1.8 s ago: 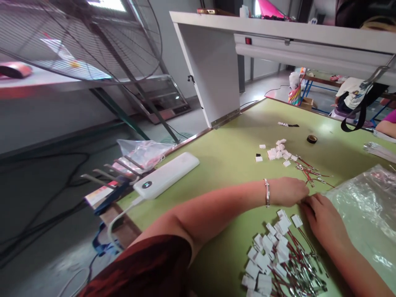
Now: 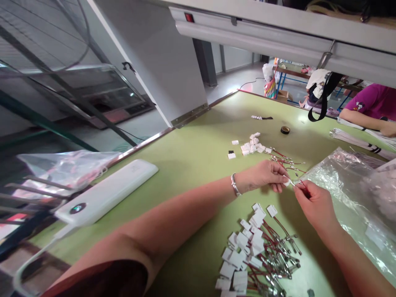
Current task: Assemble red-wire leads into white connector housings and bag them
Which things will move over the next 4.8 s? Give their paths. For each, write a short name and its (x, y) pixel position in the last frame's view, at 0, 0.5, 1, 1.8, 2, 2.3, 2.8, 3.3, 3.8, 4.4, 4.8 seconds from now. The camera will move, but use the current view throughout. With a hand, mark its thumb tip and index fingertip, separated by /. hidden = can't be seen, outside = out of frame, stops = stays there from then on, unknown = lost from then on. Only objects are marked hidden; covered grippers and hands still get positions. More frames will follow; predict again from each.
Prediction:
white connector housing: (288, 181) (287, 187) (284, 193) (263, 204) stops
white connector housing: (231, 156) (231, 156) (231, 156) hidden hidden hidden (287, 182) (288, 186) (291, 188) (290, 187) (285, 194)
red wire lead: (299, 183) (299, 185) (297, 190) (276, 220) (276, 220) (276, 220) (276, 220) (276, 220) (276, 220) (276, 220) hidden
red wire lead: hidden hidden hidden (297, 183) (299, 185) (301, 184) (301, 182) (298, 185) (301, 194) (297, 187) (293, 192)
left hand: (292, 183)/(289, 182) (291, 186)/(289, 187) (294, 195)/(287, 192) (236, 158)/(236, 154) unknown
right hand: (294, 188)/(297, 196) (292, 190)/(296, 198) (289, 194)/(293, 203) (297, 185)/(295, 189) (298, 185)/(294, 185) (298, 186)/(298, 190) (297, 187)/(299, 194) (295, 189)/(297, 195) (299, 192)/(299, 199) (297, 191)/(301, 201) (294, 193)/(295, 203)

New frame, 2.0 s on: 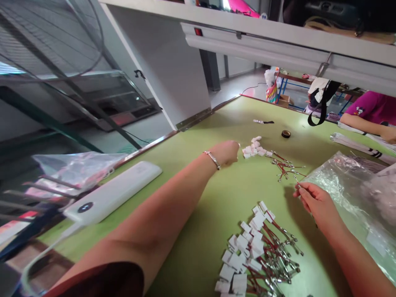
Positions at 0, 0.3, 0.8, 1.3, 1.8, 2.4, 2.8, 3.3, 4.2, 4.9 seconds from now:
white connector housing: hidden hidden (287, 185) (288, 189) (291, 191) (290, 190) (285, 197) (270, 206) stops
red wire lead: (299, 188) (301, 187) (301, 186) (297, 188) (301, 197) (297, 191) (293, 195) (283, 219) stops
red wire lead: hidden hidden hidden hidden hidden hidden hidden (295, 189) (288, 195) (292, 195)
right hand: (298, 188)/(294, 189) (298, 189)/(298, 193) (297, 190)/(299, 197) (295, 193)/(297, 199) (299, 195)/(298, 202) (296, 194)/(301, 204) (294, 196)/(295, 207) (296, 191)/(292, 198) (290, 197)/(290, 206) (290, 195)/(291, 205)

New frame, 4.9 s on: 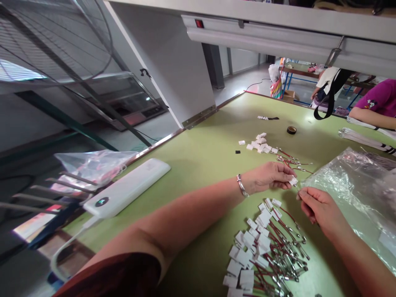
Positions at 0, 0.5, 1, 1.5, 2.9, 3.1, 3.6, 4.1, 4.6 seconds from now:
white connector housing: (293, 181) (295, 183) (296, 187) (294, 190) (279, 202) stops
red wire lead: (299, 192) (307, 201) (301, 194) (300, 197) (293, 218) stops
bunch of bare red wire leads: (292, 161) (292, 161) (292, 161) (292, 161) (287, 162) (283, 158) (294, 155) (311, 154) (307, 177)
left hand: (295, 179)/(295, 177) (296, 181)/(297, 180) (299, 188)/(294, 184) (299, 192)/(293, 189) (269, 152)/(269, 155) (268, 151)/(268, 154) (271, 156)/(271, 159) (272, 158)/(274, 162) (273, 160)/(274, 163)
right hand: (297, 192)/(298, 203) (299, 195)/(302, 203) (298, 191)/(300, 204) (295, 195)/(300, 208) (289, 158)/(290, 155) (285, 161)/(288, 154) (296, 156)/(299, 158) (315, 158)/(314, 162) (312, 182)/(312, 181)

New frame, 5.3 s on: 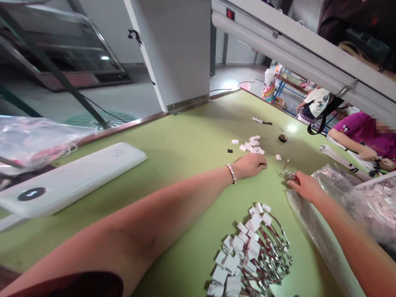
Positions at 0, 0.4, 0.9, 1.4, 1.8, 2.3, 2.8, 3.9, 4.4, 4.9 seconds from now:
bunch of bare red wire leads: (291, 177) (301, 163) (284, 161) (272, 163) (269, 160) (265, 173) (272, 171) (279, 171) (296, 194) (316, 213)
left hand: (264, 165)/(264, 169) (264, 166)/(265, 169) (264, 166)/(265, 170) (285, 161)/(280, 167) (275, 157)/(272, 164) (266, 155)/(267, 162) (280, 163)/(278, 169) (278, 175)/(278, 178) unknown
right hand: (291, 179)/(298, 182) (296, 165)/(297, 170) (280, 163)/(284, 168) (267, 167)/(266, 167) (275, 172)/(268, 168) (261, 180)/(264, 190) (276, 173)/(274, 178) (288, 173)/(294, 151) (293, 195)/(296, 178) (329, 222)/(316, 210)

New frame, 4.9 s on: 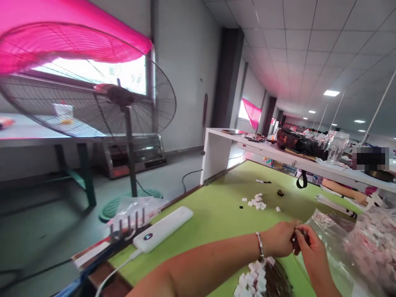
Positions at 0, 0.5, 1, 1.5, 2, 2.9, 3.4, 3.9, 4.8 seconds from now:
bunch of bare red wire leads: (296, 235) (299, 215) hidden hidden hidden hidden hidden hidden hidden
bunch of red leads with white housings: (263, 280) (263, 280) (263, 280) (263, 280) (267, 291) (281, 266) (276, 261) (267, 268) (261, 265)
left hand: (294, 249)/(303, 240) (289, 217)/(287, 220) unknown
right hand: (295, 231)/(295, 232) (315, 237)/(310, 221) unknown

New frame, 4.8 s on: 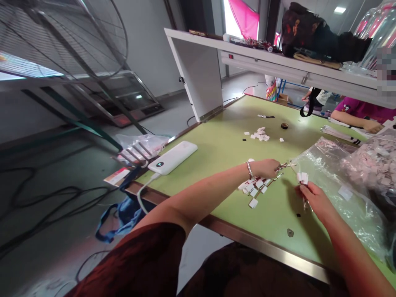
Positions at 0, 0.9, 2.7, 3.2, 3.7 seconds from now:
bunch of red leads with white housings: (263, 178) (267, 171) outside outside outside
clear bag of white connector assemblies: (373, 163) (373, 163) outside outside outside
left hand: (274, 176)/(275, 176) (277, 136)/(282, 148) outside outside outside
right hand: (299, 185)/(298, 189) (269, 154)/(270, 152) outside outside outside

